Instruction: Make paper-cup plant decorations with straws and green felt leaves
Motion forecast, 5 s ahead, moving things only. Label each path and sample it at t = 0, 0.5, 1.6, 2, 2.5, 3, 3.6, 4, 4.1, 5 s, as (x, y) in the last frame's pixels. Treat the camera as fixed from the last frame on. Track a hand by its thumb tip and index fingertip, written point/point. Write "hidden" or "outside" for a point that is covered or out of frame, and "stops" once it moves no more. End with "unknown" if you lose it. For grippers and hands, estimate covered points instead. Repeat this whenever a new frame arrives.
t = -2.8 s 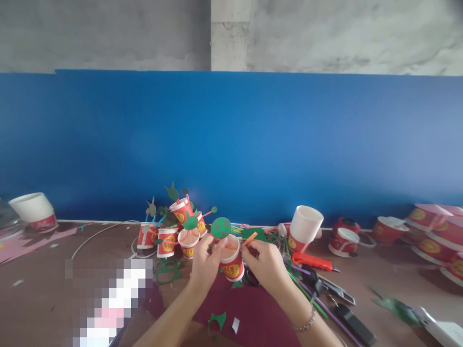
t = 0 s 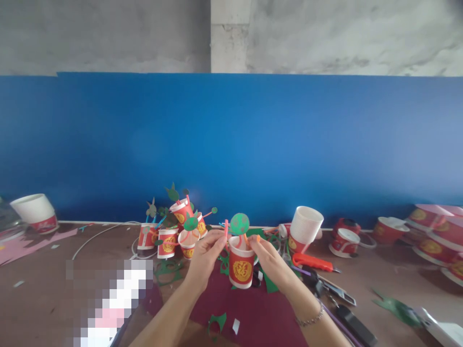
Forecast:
red paper cup with straw arms and green felt disc: (242, 263) (243, 261) (246, 267) (241, 271) (247, 295) (238, 294) (241, 303) (248, 300) stops
left hand: (226, 237)/(230, 238) (226, 237)/(226, 246) (233, 252)/(229, 258) (226, 250)/(225, 245) (226, 281)/(229, 288) (223, 262)/(229, 273) (223, 256)/(223, 284) (226, 269)/(232, 282) (227, 269)/(233, 279) (234, 270)/(230, 274)
right hand: (250, 234)/(245, 251) (251, 233)/(252, 250) (250, 237)/(244, 250) (248, 240)/(242, 254) (242, 250)/(244, 271) (238, 255)/(239, 270) (234, 258)/(243, 276) (233, 254)/(235, 264) stops

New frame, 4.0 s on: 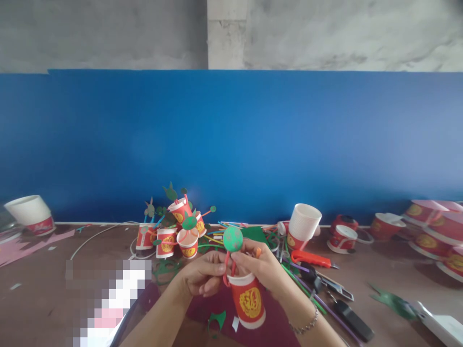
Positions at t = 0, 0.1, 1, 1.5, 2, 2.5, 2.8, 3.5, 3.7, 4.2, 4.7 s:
red paper cup with straw arms and green felt disc: (247, 298) (247, 296) (246, 296) (246, 297) (248, 299) (246, 293) (242, 293) (243, 288) (242, 284) (229, 280) (219, 271)
left hand: (225, 268)/(231, 280) (226, 268)/(232, 278) (233, 268)/(229, 273) (228, 282)/(234, 282) (234, 284)/(228, 289) (237, 279)/(237, 280) (234, 277)/(230, 279) (230, 254)/(233, 258) (230, 246)/(233, 242) (230, 239)/(234, 240) (228, 246)/(221, 243)
right hand: (232, 253)/(233, 262) (232, 252)/(234, 261) (231, 253)/(235, 263) (235, 247)/(237, 255) (233, 249)/(235, 257) (237, 242)/(238, 251) (238, 241)/(240, 251) (236, 242)/(239, 253) (236, 244)/(241, 255) (240, 241)/(236, 249) (247, 264)/(243, 264)

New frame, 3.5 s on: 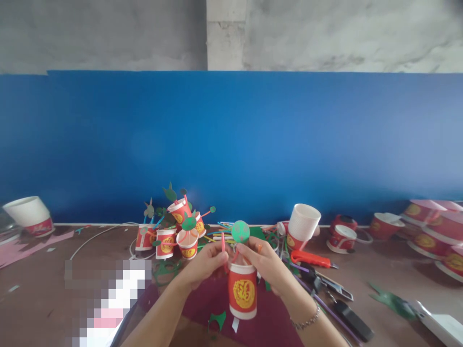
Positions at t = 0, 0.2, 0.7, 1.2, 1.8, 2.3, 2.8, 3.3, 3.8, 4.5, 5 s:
red paper cup with straw arms and green felt disc: (242, 288) (242, 285) (229, 280) (219, 272) (219, 277) (221, 278) (221, 273) (222, 273) (215, 278) stops
left hand: (230, 254)/(232, 258) (229, 246)/(233, 242) (230, 240)/(233, 241) (228, 247)/(221, 244) (229, 254)/(228, 244) (231, 257)/(231, 239) (226, 253)/(226, 242) (220, 238)/(219, 230) (206, 223)/(206, 218) (236, 304)/(245, 302) (236, 294)/(242, 295)
right hand: (236, 242)/(239, 254) (236, 244)/(241, 256) (240, 241)/(236, 249) (247, 264)/(243, 264) (237, 251)/(236, 253) (240, 276)/(234, 248) (248, 269)/(242, 271) (247, 279)/(243, 285) (259, 246)/(257, 247) (252, 270)/(245, 266) (244, 286)/(242, 287)

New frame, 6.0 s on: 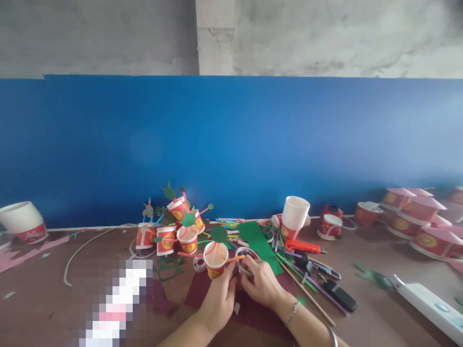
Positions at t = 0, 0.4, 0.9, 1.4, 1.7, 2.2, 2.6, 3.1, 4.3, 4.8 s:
thin white tape roll: (247, 259) (246, 260) (242, 266) (242, 264) (240, 268) (235, 271) (242, 278) stops
left hand: (235, 278)/(240, 259) (235, 278)/(242, 265) (236, 276)/(238, 279) (236, 278)/(239, 282) (233, 279)/(238, 281) (231, 280)/(235, 284) (232, 274)/(235, 278) (235, 273)/(235, 279) (241, 279)/(239, 286) (241, 278)/(239, 284)
right hand: (245, 273)/(243, 273) (247, 274)/(242, 272) (242, 277)/(241, 279) (243, 278)/(242, 283) (243, 279)/(243, 285) (239, 275)/(243, 280) (243, 277)/(242, 281) (243, 275)/(245, 282) (242, 277)/(241, 279) (240, 275)/(237, 272)

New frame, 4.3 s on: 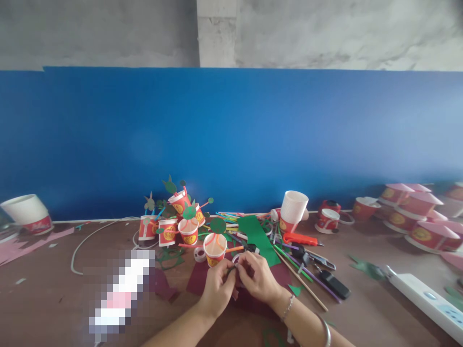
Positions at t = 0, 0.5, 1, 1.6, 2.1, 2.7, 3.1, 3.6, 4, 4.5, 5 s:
right hand: (241, 267)/(240, 269) (239, 265)/(237, 263) (239, 259)/(238, 265) (240, 261)/(236, 262) (238, 263)/(232, 265) (239, 265)/(233, 268) (237, 264)/(231, 267) (239, 265)/(234, 269) (243, 256)/(246, 268) (239, 269)/(233, 271) (239, 271)/(234, 272)

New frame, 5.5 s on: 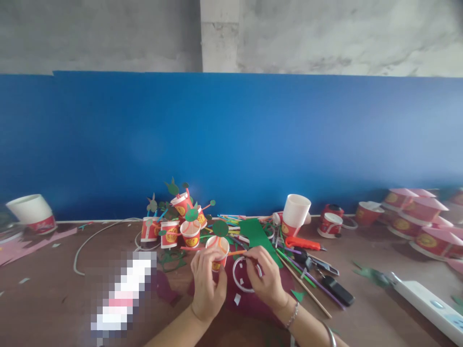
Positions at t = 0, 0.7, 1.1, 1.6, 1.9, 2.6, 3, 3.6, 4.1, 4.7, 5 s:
red paper cup with straw arms and green felt disc: (217, 254) (217, 254) (217, 254) (217, 254) (217, 254) (225, 255) (224, 251) (226, 253) (228, 254) (229, 254) (231, 250)
small green felt leaf: hidden hidden (225, 222) (222, 222) (222, 222) (225, 223) (214, 220) (214, 220) (221, 228) hidden hidden
left hand: (219, 268)/(223, 261) (225, 265)/(234, 265) (224, 265)/(234, 265) (224, 264)/(233, 264) (225, 264)/(233, 264) (225, 230)/(227, 225) (219, 224)/(218, 224) (222, 225)/(221, 224) (230, 233)/(228, 226) (228, 239)/(229, 236) (230, 240)/(227, 236)
right hand: (250, 261)/(244, 258) (230, 218)/(228, 219) (227, 218)/(226, 224) (224, 226)/(223, 221) (225, 225)/(224, 219) (233, 224)/(232, 218) (242, 226)/(245, 214) (231, 248)/(228, 247) (237, 246)/(234, 251) (228, 261)/(235, 258) (233, 257)/(236, 253)

